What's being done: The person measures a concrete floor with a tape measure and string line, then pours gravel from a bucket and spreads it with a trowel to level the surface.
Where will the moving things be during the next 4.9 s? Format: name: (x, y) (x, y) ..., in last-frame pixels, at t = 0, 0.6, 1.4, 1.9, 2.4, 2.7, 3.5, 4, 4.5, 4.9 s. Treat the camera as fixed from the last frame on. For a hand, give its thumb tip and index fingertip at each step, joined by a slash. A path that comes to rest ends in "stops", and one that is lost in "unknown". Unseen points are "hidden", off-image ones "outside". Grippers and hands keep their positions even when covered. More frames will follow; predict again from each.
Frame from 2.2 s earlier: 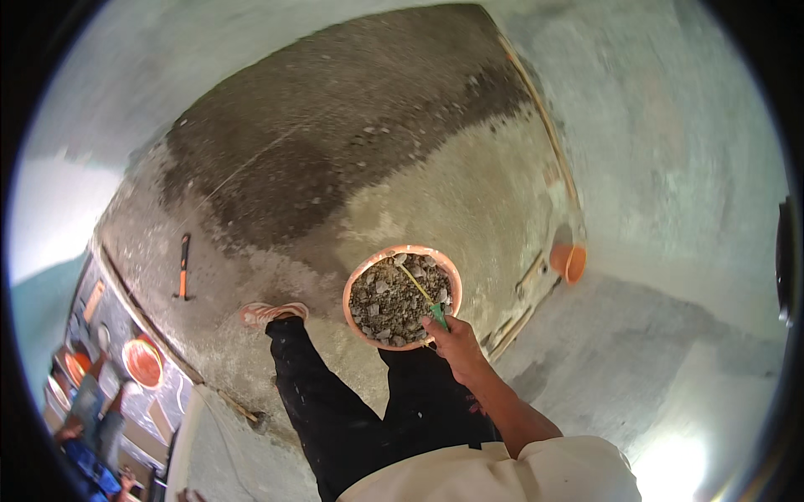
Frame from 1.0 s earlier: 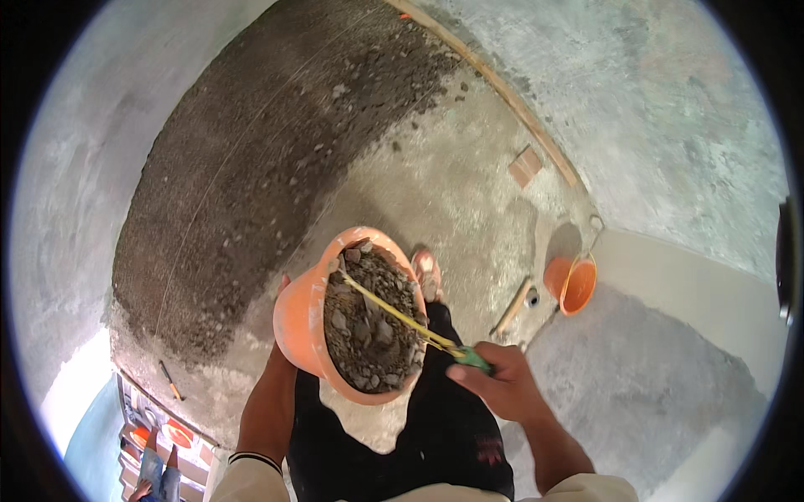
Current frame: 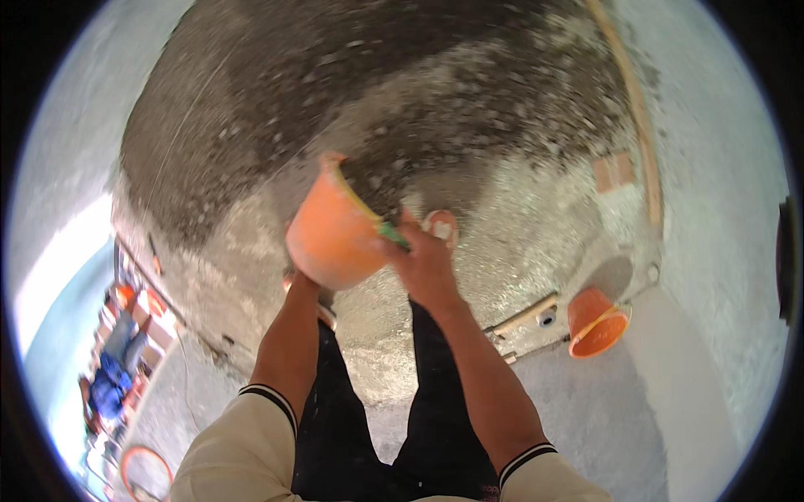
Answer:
orange bucket with green handle grip: (339, 228) (278, 271) (253, 267) (201, 341) (204, 331) (167, 375) (123, 350) (132, 328) (135, 318) (135, 318)
left hand: (302, 211)/(334, 205) (269, 258)/(292, 243) (239, 281)/(258, 263) (204, 367)/(208, 358) (269, 404)/(279, 396) (191, 391)/(198, 387) (142, 350)/(143, 348) (145, 333)/(149, 327) (189, 366)/(197, 362) (197, 377)/(201, 367)
right hand: (381, 239)/(391, 235) (306, 284)/(318, 282) (295, 265)/(313, 261) (229, 300)/(237, 292) (209, 321)/(216, 317) (187, 371)/(183, 368) (197, 378)/(212, 367) (196, 403)/(209, 399) (206, 411)/(212, 398) (227, 400)/(234, 388)

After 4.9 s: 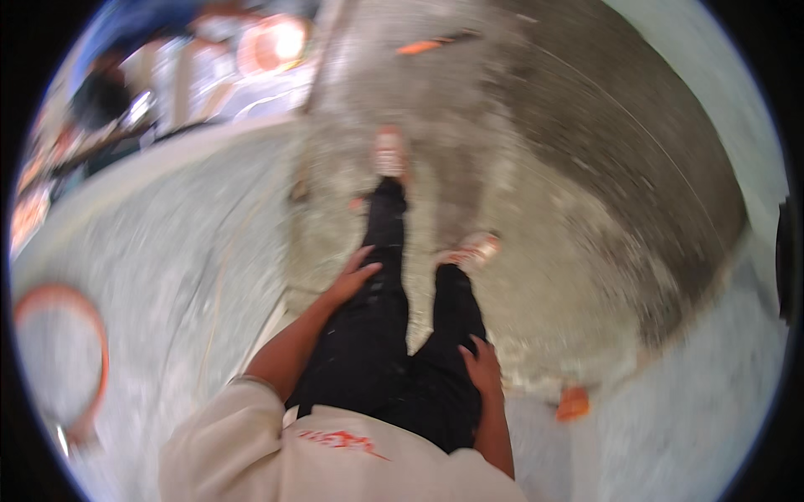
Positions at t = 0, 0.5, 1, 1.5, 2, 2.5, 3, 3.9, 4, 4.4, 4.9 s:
steel trowel with wooden handle: hidden hidden (505, 359) (505, 359) (505, 359) (505, 359) (508, 361) (671, 359) (693, 325) (705, 240) (714, 237)
left hand: (374, 265)/(370, 247) (338, 278)/(339, 275) (362, 332)/(363, 301) (380, 338)/(377, 301) (460, 382)/(474, 350) (526, 386)/(535, 351) (570, 401)/(589, 376) (646, 386)/(642, 379) (656, 357)/(656, 350) (666, 300)/(670, 292) (668, 306)/(676, 297)
right hand: (459, 348)/(471, 336) (458, 358)/(467, 349) (429, 352)/(443, 339) (442, 375)/(453, 371) (470, 373)/(465, 365) (499, 364)/(492, 356) (508, 362)/(507, 357) (654, 381)/(658, 377) (675, 338)/(675, 337) (691, 245)/(695, 242) (701, 239)/(705, 236)

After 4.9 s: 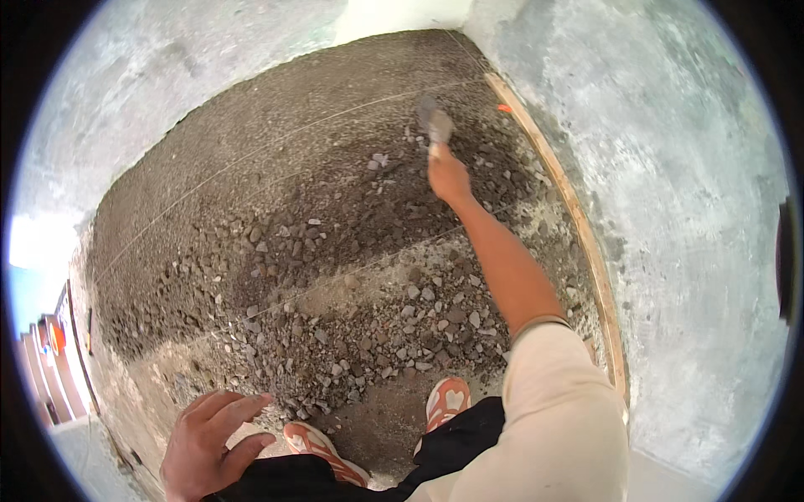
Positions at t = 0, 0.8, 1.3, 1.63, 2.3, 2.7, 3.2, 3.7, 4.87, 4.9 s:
steel trowel with wooden handle: (436, 125) (418, 180) (426, 147) (547, 190) (498, 242) (545, 219) (512, 171) (459, 142) (525, 335) (516, 332)
left hand: (266, 444)/(255, 402) (264, 441)/(253, 395) (251, 460)/(235, 412) (245, 454)/(231, 408) (256, 463)/(246, 417) (259, 453)/(250, 407) (261, 452)/(250, 403) (260, 471)/(237, 423) (240, 471)/(231, 423) (241, 471)/(232, 423)
right hand: (432, 164)/(440, 151) (429, 214)/(431, 197) (448, 179)/(451, 164) (549, 240)/(554, 231) (507, 279)/(515, 261) (542, 239)/(549, 231) (521, 190)/(526, 183) (475, 158)/(470, 163) (535, 358)/(527, 360) (523, 358)/(517, 360)

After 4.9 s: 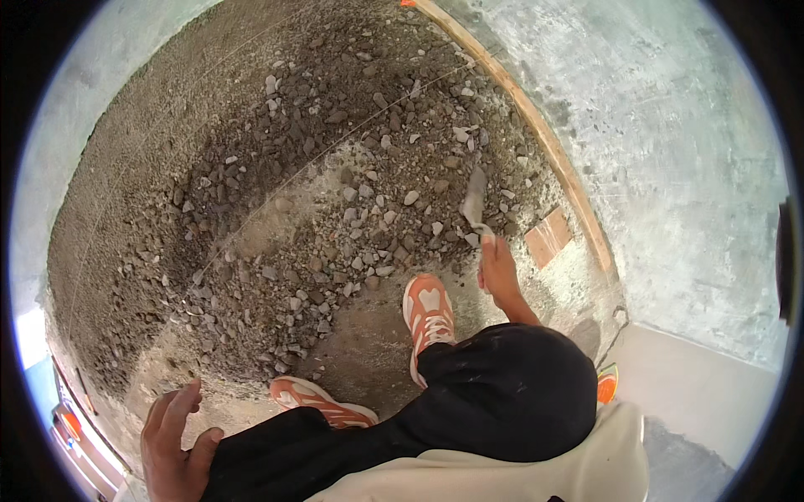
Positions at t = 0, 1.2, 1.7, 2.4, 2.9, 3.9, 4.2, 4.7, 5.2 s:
steel trowel with wooden handle: (476, 205) (316, 302) (274, 338) (362, 208) (405, 184) (435, 189) (448, 191) (437, 187) (424, 196)
tangled scrap of white string: hidden hidden hidden (295, 262) (297, 249) (206, 319) (274, 242) (314, 231) (297, 220)
left hand: (217, 441)/(187, 385) (209, 435)/(171, 387) (134, 467)/(108, 445) (162, 463)/(134, 439) (312, 300)/(290, 274) (68, 208)/(140, 222) (264, 266)/(260, 263) (306, 223)/(299, 220) (292, 214)/(292, 213)
right hand: (492, 232)/(487, 238) (368, 316)/(359, 293) (312, 339)/(309, 319) (388, 224)/(387, 218) (431, 225)/(434, 218) (460, 236)/(472, 219) (467, 241)/(479, 225) (462, 239)/(474, 221) (458, 243)/(462, 226)

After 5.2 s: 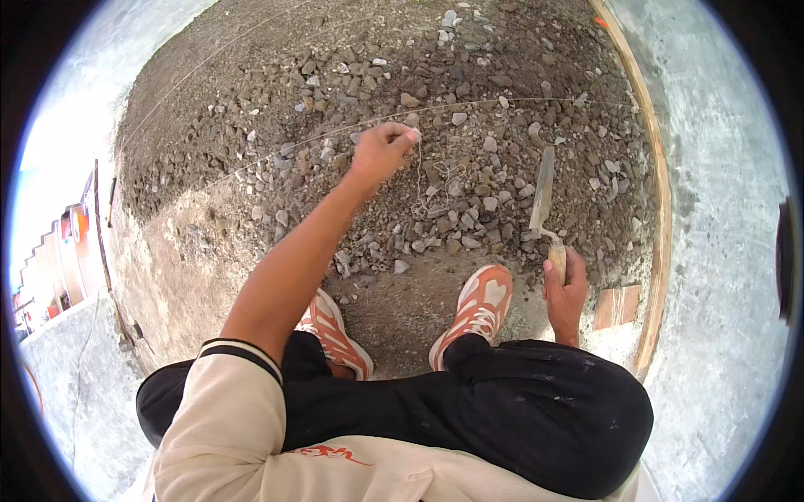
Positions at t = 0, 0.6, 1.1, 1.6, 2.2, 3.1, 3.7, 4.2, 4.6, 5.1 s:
steel trowel with wooden handle: (544, 201) (423, 214) (497, 185) (503, 188) (466, 162) (294, 35) (216, 129) (373, 101) (364, 68) (385, 63)
tangled scrap of white string: (417, 151) (303, 63) (448, 86) (434, 165) (430, 164) hidden hidden hidden hidden hidden
left hand: (416, 143)/(415, 142) (264, 70)/(292, 47) (409, 68)/(433, 71) (422, 181)/(419, 176) (336, 224)/(331, 215) (269, 441)/(268, 394) (211, 405)/(217, 362) (207, 417)/(209, 377) (219, 424)/(220, 380) (227, 418)/(228, 366)
right hand: (550, 263)/(561, 249) (470, 249)/(475, 226) (524, 235)/(518, 227) (530, 243)/(526, 229) (489, 213)/(496, 188) (334, 40)/(338, 24) (227, 154)/(239, 143) (326, 123)/(332, 127) (338, 92)/(340, 97) (374, 80)/(374, 88)

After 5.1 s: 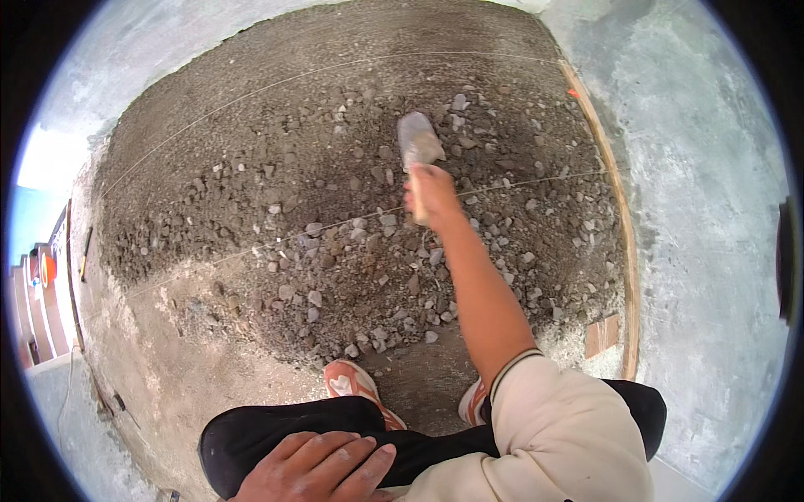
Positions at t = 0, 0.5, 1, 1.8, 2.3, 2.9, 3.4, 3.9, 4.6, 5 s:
steel trowel with wooden handle: (420, 147) (490, 193) (561, 147) (545, 221) (599, 205) (594, 159) (504, 112) (518, 150) (526, 223) (614, 269)
left hand: (384, 500)/(388, 452) outside/(413, 460) (418, 473)/(422, 424) (418, 466)/(416, 413) (412, 436)/(408, 383) (406, 446)/(387, 391) (405, 429)/(384, 376) (391, 442)/(379, 384) (387, 459)/(380, 404) (401, 447)/(406, 392)
right hand: (410, 164)/(406, 170) (514, 189)/(512, 203) (581, 163)/(581, 169) (562, 258)/(566, 242) (603, 224)/(606, 219) (595, 165)/(588, 164) (528, 137)/(530, 131) (550, 165)/(542, 159) (544, 268)/(547, 246) (603, 298)/(610, 284)

